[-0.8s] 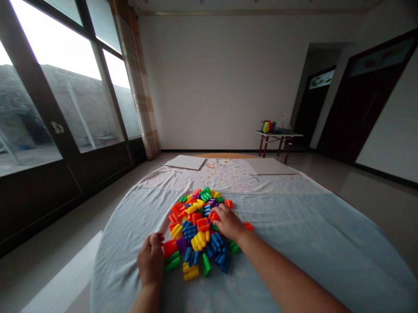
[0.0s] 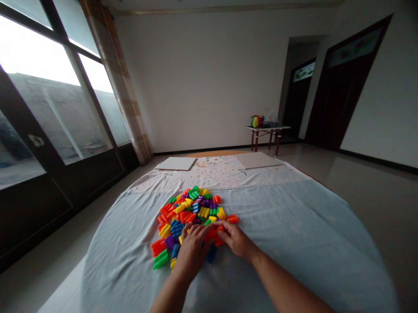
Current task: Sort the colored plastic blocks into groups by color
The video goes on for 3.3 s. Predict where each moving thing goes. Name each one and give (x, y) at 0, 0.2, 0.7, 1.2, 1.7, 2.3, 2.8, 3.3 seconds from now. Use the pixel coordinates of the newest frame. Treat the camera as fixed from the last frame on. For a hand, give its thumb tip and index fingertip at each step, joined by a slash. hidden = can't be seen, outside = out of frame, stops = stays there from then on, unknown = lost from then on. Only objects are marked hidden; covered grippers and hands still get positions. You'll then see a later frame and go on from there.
small orange block: (233, 219) (233, 219) (231, 220) (223, 228) stops
orange three-prong block: (216, 232) (224, 226) (233, 244) (228, 254) stops
left hand: (212, 239)/(215, 226) (205, 234)/(207, 223) (242, 263)/(244, 272) (239, 270)/(242, 275) (239, 280)/(241, 287) (280, 288)/(273, 288) unknown
right hand: (218, 230)/(212, 225) (224, 221)/(220, 215) (235, 222)/(229, 215) (233, 236)/(226, 234) (263, 225)/(258, 224) (253, 224)/(248, 221) (264, 225)/(264, 215) (267, 228)/(266, 217)

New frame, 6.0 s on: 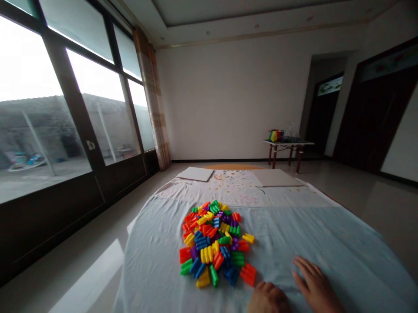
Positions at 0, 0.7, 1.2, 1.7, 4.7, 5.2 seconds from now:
small yellow block: (248, 238) (248, 238) (248, 238) (248, 238) (282, 240) (280, 240)
left hand: (288, 306)/(282, 302) outside outside outside unknown
right hand: (293, 272)/(291, 261) (295, 273)/(292, 263) (297, 272)/(291, 260) (297, 270)/(291, 260) (281, 242)/(277, 234) (281, 242)/(277, 233)

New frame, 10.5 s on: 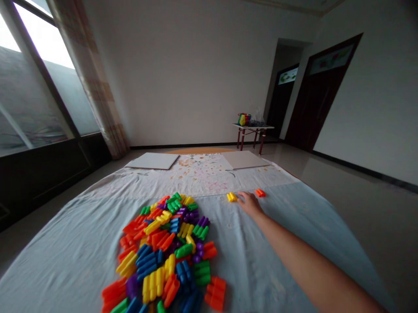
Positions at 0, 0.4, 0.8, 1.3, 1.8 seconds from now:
small orange block: (209, 251) (209, 251) (218, 248) (228, 245) (240, 212)
right hand: (239, 201)/(236, 196) (223, 226)/(219, 221) (216, 250)/(211, 243) (228, 258)/(225, 241) (239, 217)/(239, 212)

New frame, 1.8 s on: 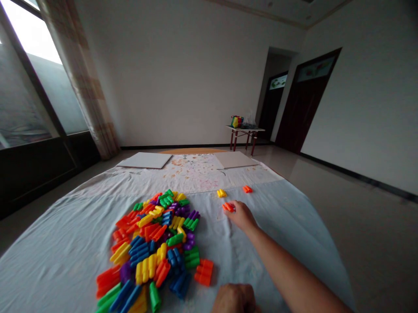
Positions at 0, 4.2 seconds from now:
small orange block: (229, 207) (248, 189)
right hand: (227, 210)/(227, 206) (195, 275)/(187, 259)

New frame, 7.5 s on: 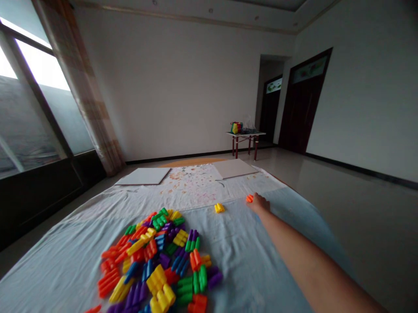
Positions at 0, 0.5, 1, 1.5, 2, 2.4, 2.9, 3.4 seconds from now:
small blue block: hidden (261, 214) (262, 217) (263, 217) (265, 220) (267, 219) (269, 225) (269, 232)
right hand: (249, 200)/(253, 198) (259, 217)/(262, 206) (261, 221)/(263, 210) (263, 219)/(265, 213) (264, 222)/(268, 215) (267, 222)/(271, 213) (269, 226)/(273, 218) (212, 259)/(208, 251)

